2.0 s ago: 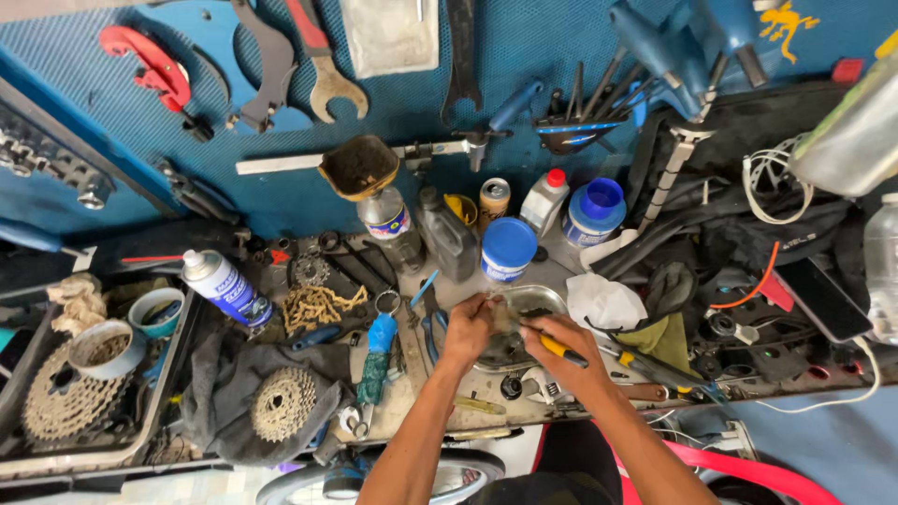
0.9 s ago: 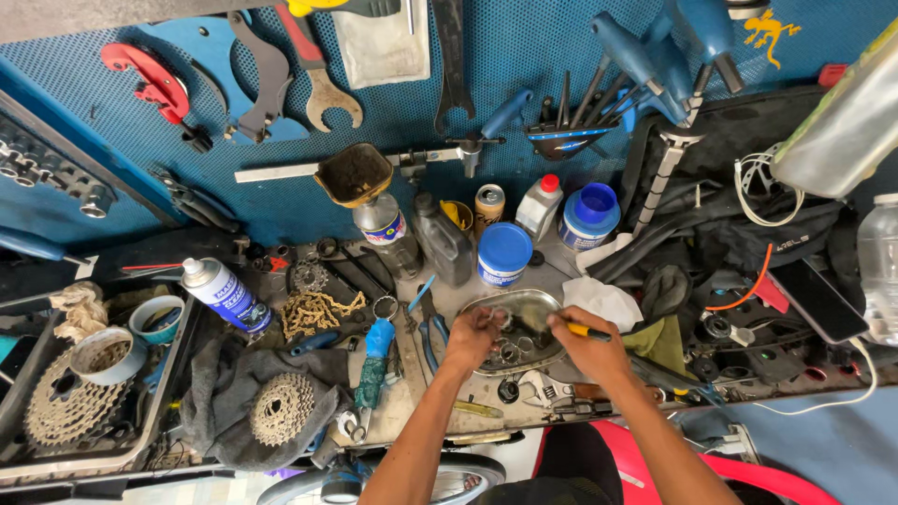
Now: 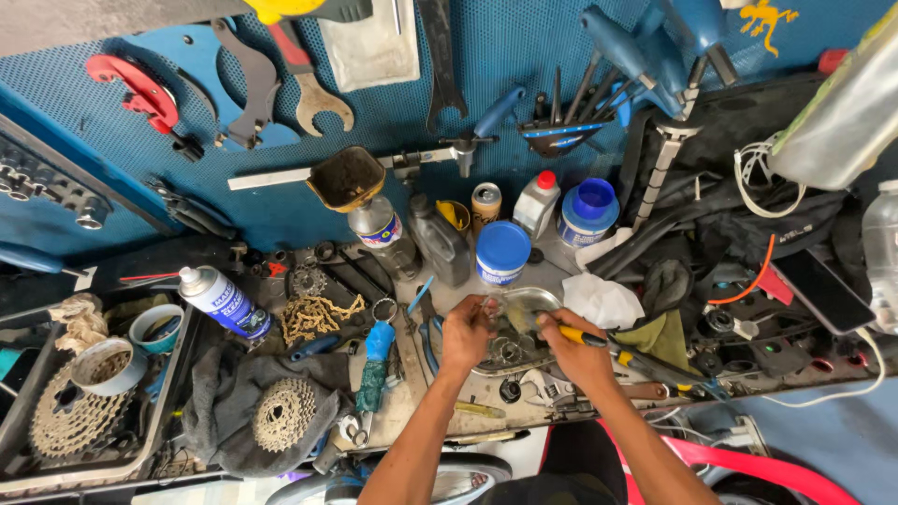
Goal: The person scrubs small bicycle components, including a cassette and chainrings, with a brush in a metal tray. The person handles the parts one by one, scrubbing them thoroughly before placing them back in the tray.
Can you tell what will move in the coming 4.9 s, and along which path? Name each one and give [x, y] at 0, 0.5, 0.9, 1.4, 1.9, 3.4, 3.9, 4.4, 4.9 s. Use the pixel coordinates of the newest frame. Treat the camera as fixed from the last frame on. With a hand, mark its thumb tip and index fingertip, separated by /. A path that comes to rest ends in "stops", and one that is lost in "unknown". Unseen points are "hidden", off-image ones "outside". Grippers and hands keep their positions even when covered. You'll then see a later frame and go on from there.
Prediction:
yellow-handled brush: [561, 330] [577, 335] [591, 336] [580, 327] [562, 322] [536, 332] [557, 333] [545, 341] [541, 343]
metal bearing ring: [491, 307] [501, 299] [440, 315] [369, 335] hidden hidden hidden hidden hidden
left hand: [485, 309]/[496, 300] [497, 293]/[502, 283] [503, 321]/[507, 312] [354, 347]/[350, 340] [256, 388]/[248, 386] [497, 325]/[502, 318] [489, 309]/[495, 298] [491, 313]/[496, 310] [491, 318]/[500, 319]
right hand: [543, 314]/[540, 320] [562, 324]/[557, 324] [576, 329]/[572, 330] [561, 317]/[559, 318] [542, 312]/[544, 314] [519, 322]/[523, 319] [534, 324]/[542, 325] [532, 336]/[533, 324] [531, 345]/[529, 328]

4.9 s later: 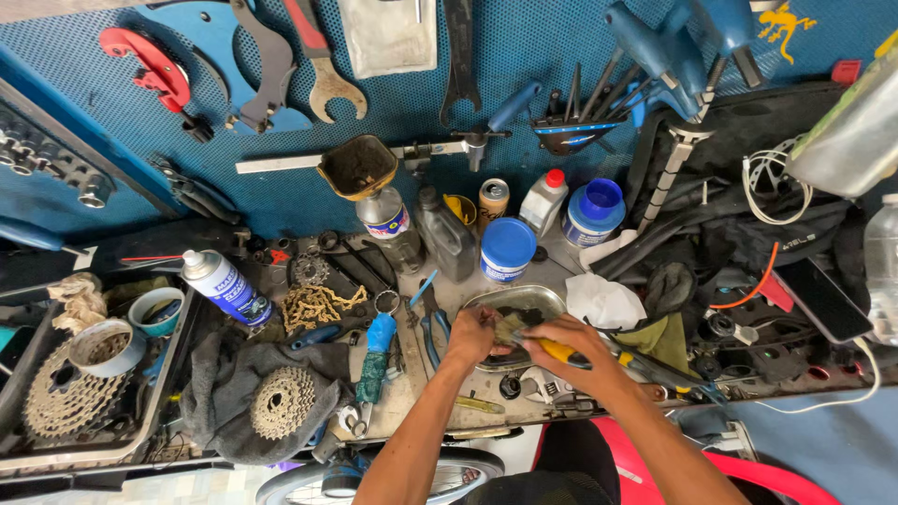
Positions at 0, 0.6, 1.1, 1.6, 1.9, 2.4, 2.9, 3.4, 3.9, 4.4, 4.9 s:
yellow-handled brush: [544, 344] [557, 332] [553, 332] [545, 335] [539, 339] [536, 338] [570, 323] [569, 321] [544, 324] [561, 327] [551, 330]
left hand: [493, 318]/[501, 319] [497, 329]/[498, 305] [489, 310]/[500, 306] [501, 315]/[500, 318] [503, 311]/[501, 309] [505, 315]/[505, 317] [496, 309]/[508, 310] [490, 327]/[492, 296] [489, 319]/[492, 314] stops
right hand: [534, 345]/[533, 329] [533, 324]/[535, 323] [537, 324]/[543, 326] [535, 325]/[542, 324] [527, 332]/[534, 325] [524, 330]/[532, 331] [552, 321]/[552, 310] [549, 315]/[553, 313] [532, 317]/[532, 308] [540, 312]/[541, 316] [534, 317]/[536, 316]

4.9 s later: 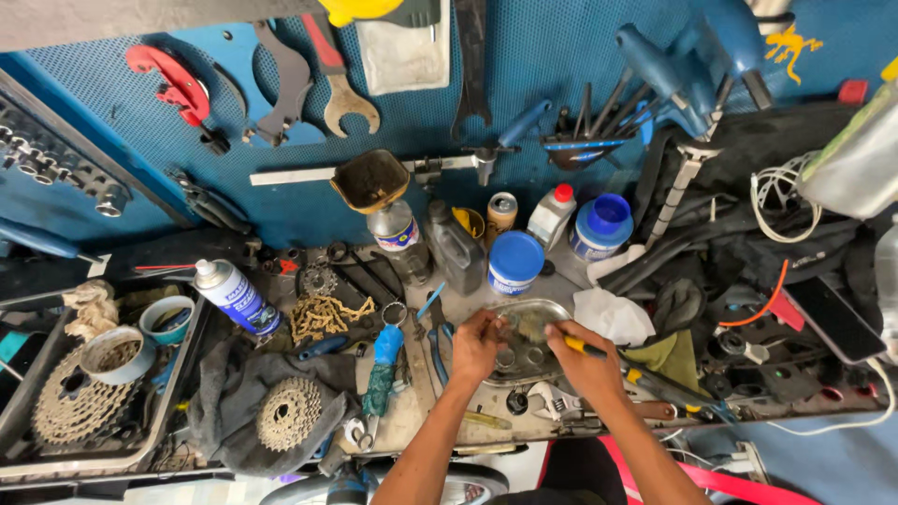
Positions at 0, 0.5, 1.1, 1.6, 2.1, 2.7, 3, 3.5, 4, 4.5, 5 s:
yellow-handled brush: [565, 338] [562, 333] [582, 334] [580, 328] [553, 352] [559, 345] [565, 347] [572, 341] [578, 333] [553, 338] [570, 337]
left hand: [500, 318]/[504, 316] [504, 317]/[507, 310] [503, 321]/[511, 317] [507, 321]/[511, 318] [495, 317]/[506, 315] [498, 321]/[504, 317] [495, 320]/[504, 319] [498, 325]/[509, 331] [511, 332]/[516, 321] [509, 333]/[508, 341] [505, 324]/[508, 318]
right hand: [548, 325]/[550, 324] [549, 332]/[551, 319] [567, 328]/[568, 314] [562, 315]/[554, 322] [536, 350]/[535, 334] [540, 352]/[540, 334] [544, 351]/[542, 332] [554, 344]/[551, 325] [558, 332]/[562, 322] [545, 334]/[544, 319] [550, 331]/[548, 317]

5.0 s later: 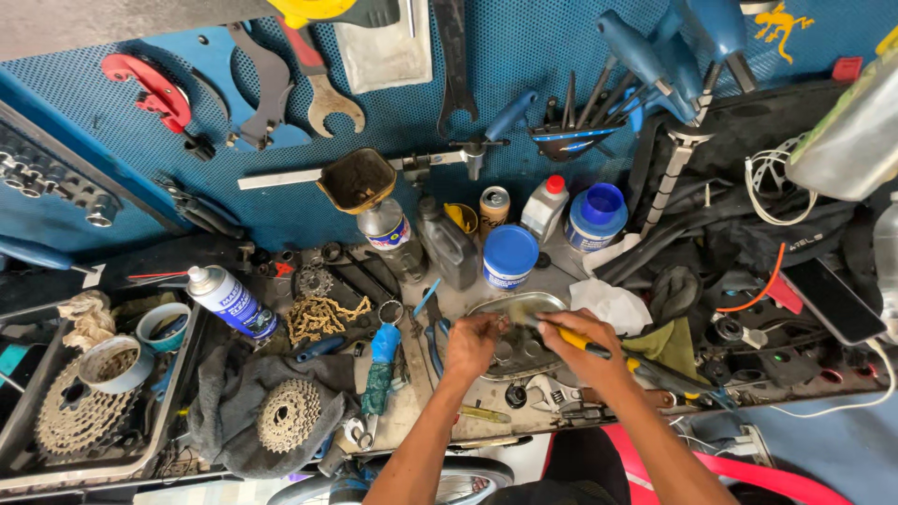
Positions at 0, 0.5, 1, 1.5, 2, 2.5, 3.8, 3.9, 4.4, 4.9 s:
yellow-handled brush: [560, 331] [576, 337] [591, 346] [580, 344] [567, 335] [573, 330] [577, 336] stops
left hand: [496, 321]/[499, 315] [503, 321]/[508, 312] [519, 328]/[522, 321] [343, 358]/[345, 351] [322, 392]/[306, 374] [500, 360]/[507, 323] [481, 363]/[499, 329] [490, 368]/[504, 323] [488, 343]/[502, 327] [494, 354]/[493, 314]
right hand: [539, 326]/[538, 312] [560, 336]/[562, 321] [576, 346]/[577, 332] [562, 342]/[565, 330] [547, 332]/[550, 318] [557, 331]/[561, 316] [559, 334]/[564, 322] stops

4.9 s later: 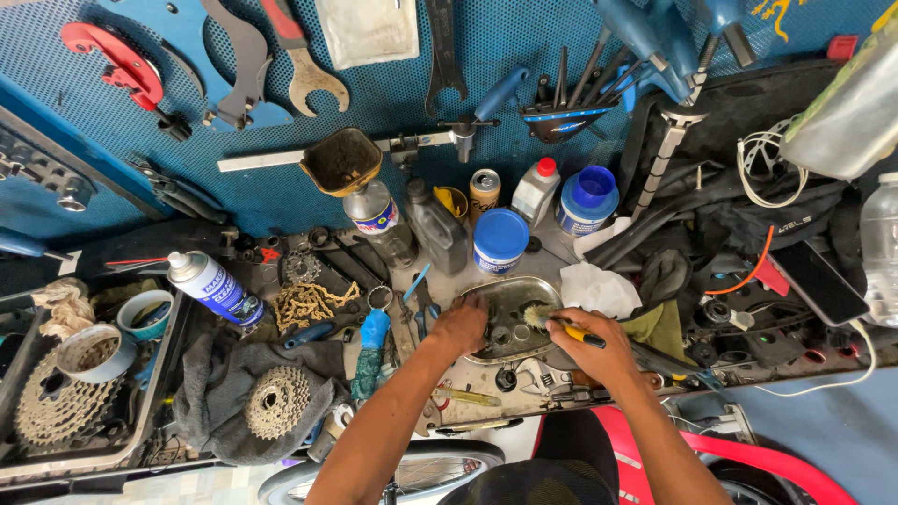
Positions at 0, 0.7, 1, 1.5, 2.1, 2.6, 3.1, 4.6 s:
yellow-handled brush: [565, 328] [567, 327] [569, 330] [566, 329] [560, 324] [546, 316] [543, 314] [546, 308]
left hand: [481, 343]/[480, 303] [483, 328]/[482, 303] [476, 320]/[489, 300] [479, 343]/[492, 295] [488, 320]/[478, 306] stops
right hand: [550, 327]/[556, 315] [551, 327]/[558, 316] [553, 327]/[560, 315] [550, 329]/[557, 316] [546, 328]/[552, 317] [518, 309]/[524, 311] [524, 313]/[530, 310] [525, 295]/[533, 309]

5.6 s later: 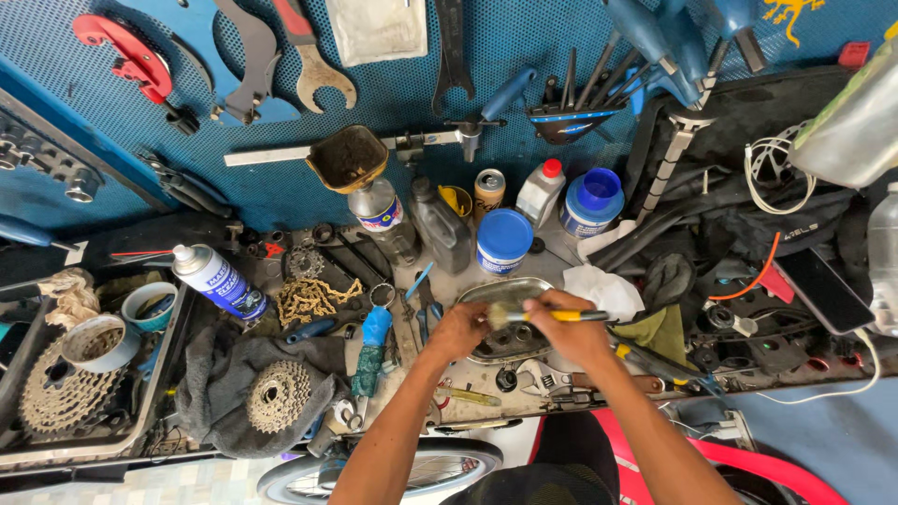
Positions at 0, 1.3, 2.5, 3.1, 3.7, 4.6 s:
yellow-handled brush: [551, 316] [572, 312] [555, 309] [555, 321] [562, 331] [556, 317]
small dark hub part: [483, 321] [487, 312] [488, 321] [499, 309] stops
left hand: [488, 328]/[488, 314] [494, 324]/[490, 304] [503, 322]/[499, 320] [505, 315]/[506, 294] [493, 304]/[500, 302] [503, 318]/[506, 298]
right hand: [527, 308]/[535, 318] [555, 308]/[555, 307] [536, 306]/[545, 307] [528, 315]/[535, 311] [549, 342]/[553, 324] [553, 307]/[546, 315]

